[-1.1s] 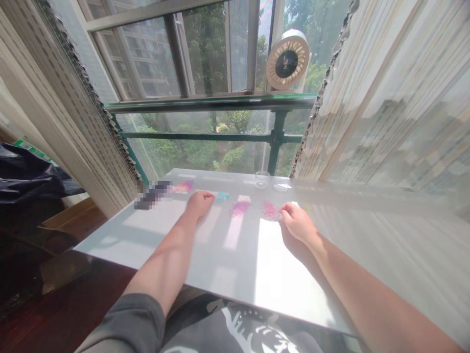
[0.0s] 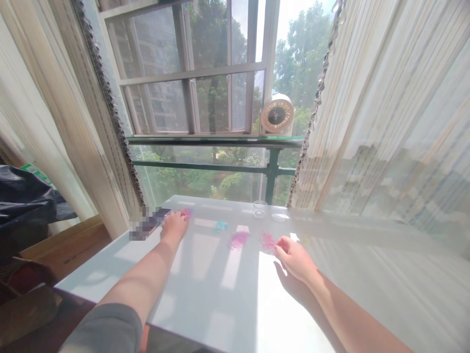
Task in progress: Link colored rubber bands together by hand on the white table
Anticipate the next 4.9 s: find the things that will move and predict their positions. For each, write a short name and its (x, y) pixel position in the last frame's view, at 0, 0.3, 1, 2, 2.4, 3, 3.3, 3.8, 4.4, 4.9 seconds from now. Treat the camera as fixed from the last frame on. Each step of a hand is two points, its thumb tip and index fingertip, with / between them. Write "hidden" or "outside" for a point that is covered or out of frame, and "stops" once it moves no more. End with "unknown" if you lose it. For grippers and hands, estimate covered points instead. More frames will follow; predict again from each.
chain of linked rubber bands: (275, 249) (273, 250) (273, 250) (267, 250) (268, 250) (267, 250) (268, 253) stops
small colored rubber band: hidden hidden (183, 215) (262, 233) (265, 248) (266, 249) (266, 252) stops
left hand: (185, 218)/(185, 218) (182, 219)/(184, 218) (182, 215)/(183, 214) (258, 234)/(263, 236) (263, 250)/(268, 252) (265, 250)/(267, 250) (264, 253)/(267, 253) (264, 256)/(267, 256) (265, 259)/(266, 254) (263, 255)/(264, 256)
right hand: (278, 248)/(278, 253) (277, 248)/(278, 253) (277, 248)/(278, 255) (270, 253)/(269, 251) (270, 254)/(268, 257) (270, 253)/(267, 252) (270, 253)/(267, 254) (268, 255)/(268, 259) stops

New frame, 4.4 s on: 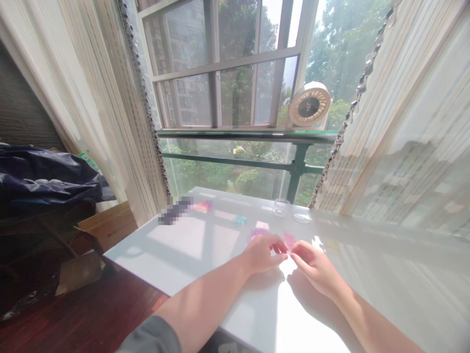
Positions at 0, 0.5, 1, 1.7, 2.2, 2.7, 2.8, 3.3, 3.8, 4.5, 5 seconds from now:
chain of linked rubber bands: (289, 254) (289, 254) (289, 252) (288, 250) (287, 251) (289, 250) (291, 247) (292, 252) (297, 248) (288, 264) (288, 263)
left hand: (286, 257)/(288, 253) (284, 253)/(285, 254) (281, 248)/(283, 250) (281, 247)/(282, 251) (281, 247)/(281, 251) (282, 247)/(283, 251) (282, 248)/(282, 251) (283, 251)/(284, 251) (270, 234)/(270, 235) (230, 221)/(228, 217) (216, 217)/(209, 211)
right hand: (291, 255)/(291, 258) (291, 255)/(292, 259) (294, 254)/(294, 258) (293, 253)/(291, 256) (293, 253)/(291, 256) (295, 252)/(292, 254) (299, 249)/(297, 252) (302, 250)/(298, 252) (311, 252)/(299, 240) (290, 262)/(302, 272) (289, 264)/(301, 274)

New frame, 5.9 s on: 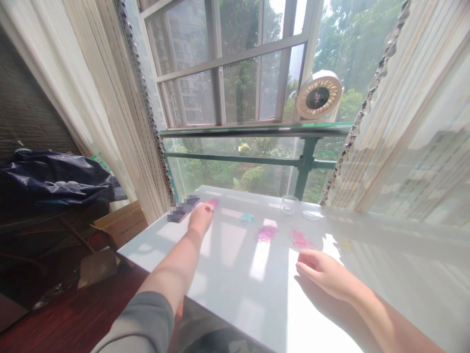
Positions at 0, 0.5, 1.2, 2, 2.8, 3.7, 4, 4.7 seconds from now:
chain of linked rubber bands: (297, 263) (297, 262) (296, 262) (297, 263) hidden (297, 253) stops
small colored rubber band: hidden hidden hidden (214, 210) (305, 247) (295, 253) stops
left hand: (212, 212)/(210, 211) (206, 212)/(207, 213) (213, 210)/(214, 209) (210, 212)/(216, 209) (299, 249)/(305, 251) (292, 255)/(297, 255) (292, 251)/(295, 251) (293, 252)/(295, 251)

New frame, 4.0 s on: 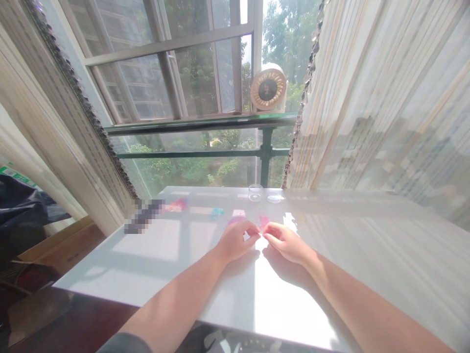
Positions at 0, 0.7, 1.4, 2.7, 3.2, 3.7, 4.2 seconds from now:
right hand: (265, 235)/(266, 240) (265, 236)/(266, 240) (266, 234)/(266, 239) (267, 235)/(266, 237) (273, 230)/(269, 231) (278, 228)/(273, 228) (280, 224)/(277, 228)

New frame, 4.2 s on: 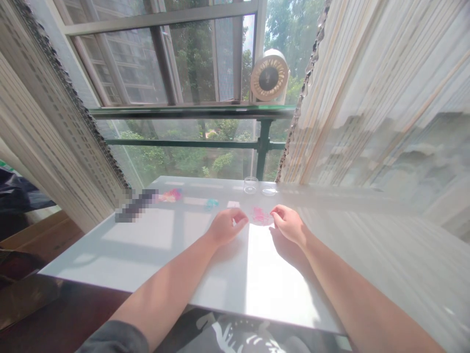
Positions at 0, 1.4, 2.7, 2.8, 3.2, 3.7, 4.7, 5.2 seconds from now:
chain of linked rubber bands: (261, 224) (260, 232) (256, 234) (256, 232) (256, 225) stops
small colored rubber band: hidden (184, 212) (246, 207) (255, 210) (254, 223) stops
left hand: (244, 220)/(246, 223) (183, 215)/(184, 216) (243, 206)/(244, 209) (252, 210)/(253, 213) (252, 223)/(253, 225) (254, 225)/(255, 227) (252, 223)/(250, 228) (252, 223)/(250, 228)
right hand: (274, 216)/(270, 220) (260, 233)/(271, 239) (260, 235)/(263, 240) (260, 234)/(260, 236) (258, 227)/(255, 228) (258, 227)/(259, 232) stops

